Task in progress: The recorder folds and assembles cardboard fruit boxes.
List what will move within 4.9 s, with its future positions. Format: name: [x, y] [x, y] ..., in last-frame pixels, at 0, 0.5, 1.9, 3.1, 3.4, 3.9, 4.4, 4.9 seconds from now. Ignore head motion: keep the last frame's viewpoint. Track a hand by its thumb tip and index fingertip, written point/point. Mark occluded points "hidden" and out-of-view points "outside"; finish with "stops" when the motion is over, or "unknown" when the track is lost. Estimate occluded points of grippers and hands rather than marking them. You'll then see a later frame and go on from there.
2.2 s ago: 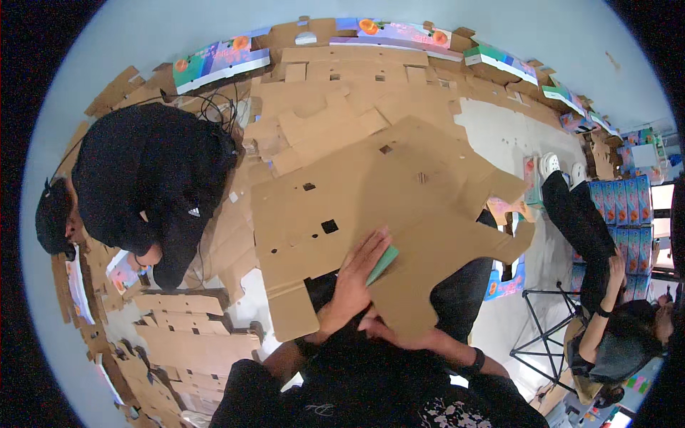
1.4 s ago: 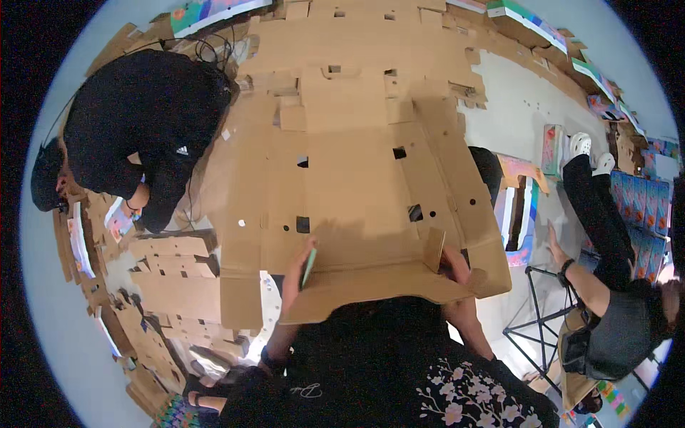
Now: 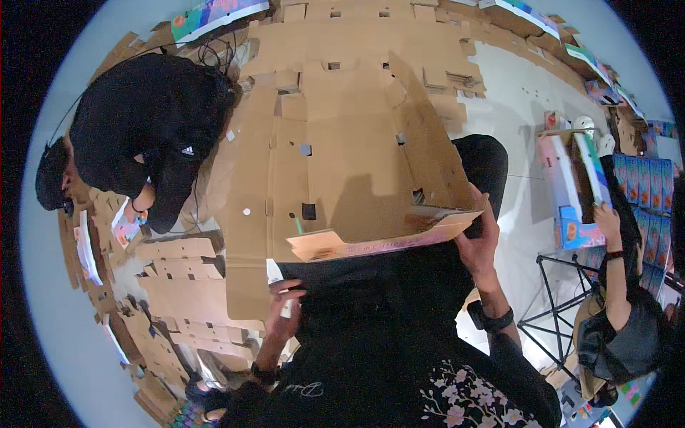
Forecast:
printed cardboard peach box: [353, 182] [356, 179] [380, 191] [368, 97] [355, 147] [367, 109] [385, 96] [389, 169]
left hand: [294, 295]/[292, 281] [292, 244]/[270, 213] [330, 223]/[313, 197] [297, 186]/[243, 141] [275, 171]/[227, 110] [206, 114]/[222, 91] [284, 110]/[308, 89] [345, 214]/[356, 210]
right hand: [446, 222]/[473, 184] [440, 231]/[453, 186] [446, 215]/[451, 195] [461, 209]/[473, 155] [465, 248]/[446, 217] [510, 187]/[536, 146] [444, 196]/[473, 118] [454, 218]/[455, 188]

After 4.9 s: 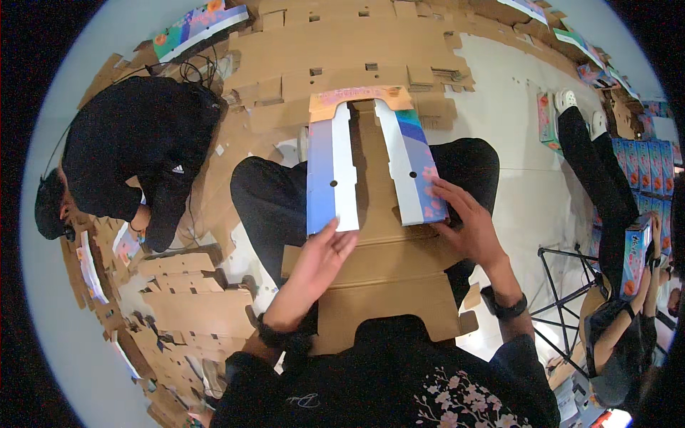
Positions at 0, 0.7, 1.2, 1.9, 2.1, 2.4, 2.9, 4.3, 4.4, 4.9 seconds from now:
printed cardboard peach box: [372, 177] [371, 174] [364, 197] [362, 168] [363, 162] [364, 168] [360, 159] [400, 100] [454, 81] [520, 198]
left hand: [331, 226]/[342, 220] [306, 270]/[282, 240] [329, 275]/[293, 228] [310, 234]/[298, 198] [313, 226]/[302, 186] [308, 254]/[310, 210] [313, 182]/[299, 161] [408, 198]/[344, 147] [465, 227]/[407, 161] [291, 208]/[295, 204]
right hand: [444, 221]/[442, 191] [453, 263]/[460, 227] [424, 270]/[432, 239] [434, 229]/[431, 207] [431, 217]/[428, 188] [438, 231]/[434, 196] [424, 166]/[429, 153] [465, 172]/[486, 135] [496, 178]/[512, 147] [530, 216]/[534, 220]

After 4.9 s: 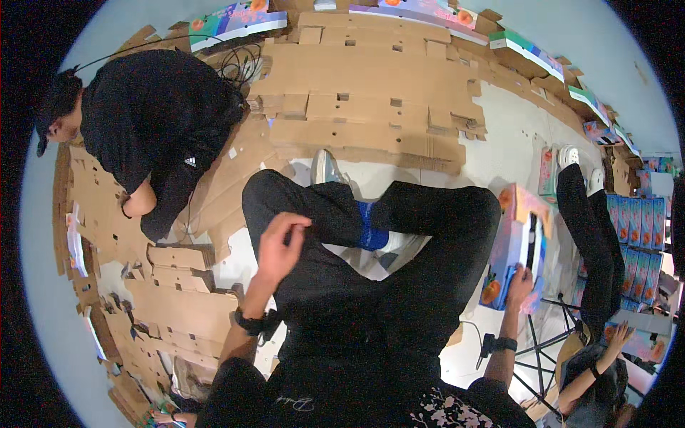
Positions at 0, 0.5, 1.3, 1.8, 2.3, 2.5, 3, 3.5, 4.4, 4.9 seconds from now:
printed cardboard peach box: [369, 102] [369, 102] [360, 103] [342, 81] [375, 186] [354, 180] [362, 193] [385, 238] [379, 229] [376, 228]
left hand: [303, 227]/[307, 224] [293, 222]/[296, 219] [289, 217]/[293, 216] [291, 216]/[294, 215] [370, 272]/[372, 247] [395, 278]/[389, 238] [403, 267]/[412, 236] [355, 349]/[369, 320] [332, 311]/[318, 277] [265, 302]/[252, 279]
right hand: [520, 264]/[523, 268] [515, 209]/[524, 204] [453, 148]/[457, 146] [492, 118]/[488, 129] [419, 307]/[405, 304] [348, 322]/[340, 313] [326, 346]/[332, 340] [476, 307]/[473, 299] [478, 289]/[505, 254] [461, 285]/[496, 250]

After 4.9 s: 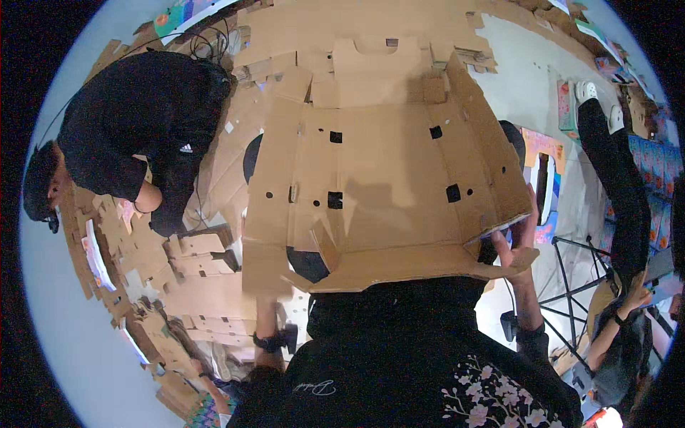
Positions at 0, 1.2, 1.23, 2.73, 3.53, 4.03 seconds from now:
printed cardboard peach box: [391, 177] [394, 184] [393, 185] [394, 156] [372, 179] [374, 211]
left hand: [284, 275]/[269, 253] [342, 258]/[347, 218] [345, 242]/[343, 210] [331, 208]/[306, 170] [233, 225]/[192, 104] [205, 217]/[182, 151]
right hand: [492, 232]/[526, 191] [461, 262]/[450, 228] [458, 252]/[450, 222] [470, 196]/[473, 157] [477, 266]/[480, 242] [475, 275]/[474, 240]

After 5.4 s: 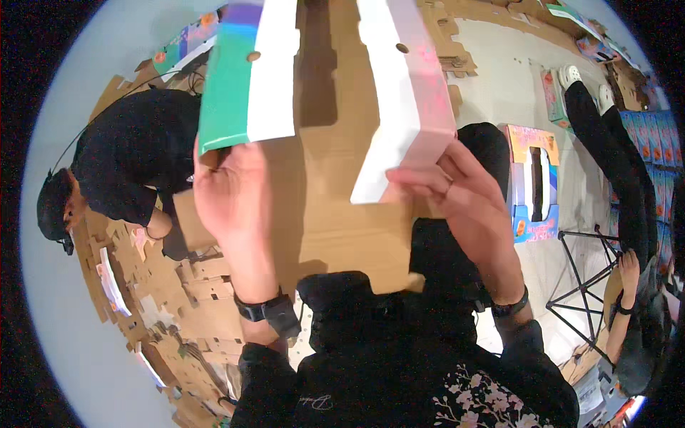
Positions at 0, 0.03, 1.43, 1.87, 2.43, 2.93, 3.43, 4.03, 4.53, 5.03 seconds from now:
printed cardboard peach box: [326, 107] [330, 106] [385, 184] [378, 188] [376, 187] [376, 183] [376, 176] [369, 172] [369, 172] [374, 172]
left hand: [198, 139]/[213, 101] [206, 139]/[222, 103] [322, 230]/[344, 219] [315, 249]/[340, 245] [332, 286]/[313, 257] [340, 251]/[319, 199] [319, 244]/[309, 202] [297, 234]/[281, 182] [312, 238]/[267, 196] [310, 182]/[316, 166]
right hand: [441, 183]/[416, 139] [460, 177]/[420, 132] [430, 225]/[436, 191] [490, 242]/[496, 214] [454, 270]/[453, 231] [436, 233]/[446, 199] [455, 227]/[447, 198] [459, 179]/[460, 141] [462, 204]/[493, 156] [437, 167]/[437, 156]

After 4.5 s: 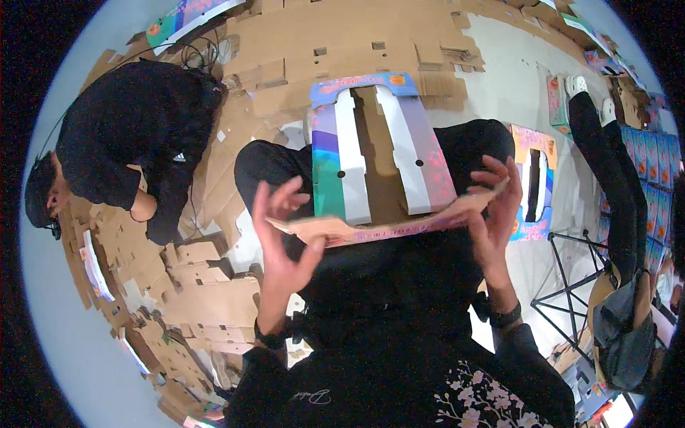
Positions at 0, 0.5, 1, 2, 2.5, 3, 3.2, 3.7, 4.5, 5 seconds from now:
printed cardboard peach box: [380, 163] [378, 161] [378, 163] [381, 166] [380, 165] [380, 165] [379, 165] [379, 164] [467, 103] [547, 175]
left hand: [314, 230]/[267, 183] [311, 168]/[316, 151] [309, 167]/[314, 153] [315, 166]/[321, 157] [308, 169]/[323, 163] [310, 167]/[322, 157] [312, 165]/[325, 157] [318, 167]/[327, 159] [479, 210]/[414, 154] [321, 187]/[324, 178]
right hand: [473, 205]/[508, 160] [444, 162]/[444, 151] [444, 154]/[442, 147] [443, 155]/[441, 147] [444, 155]/[440, 146] [442, 153]/[436, 143] [440, 153]/[433, 144] [434, 154]/[429, 141] [496, 196]/[535, 151] [563, 196]/[561, 197]

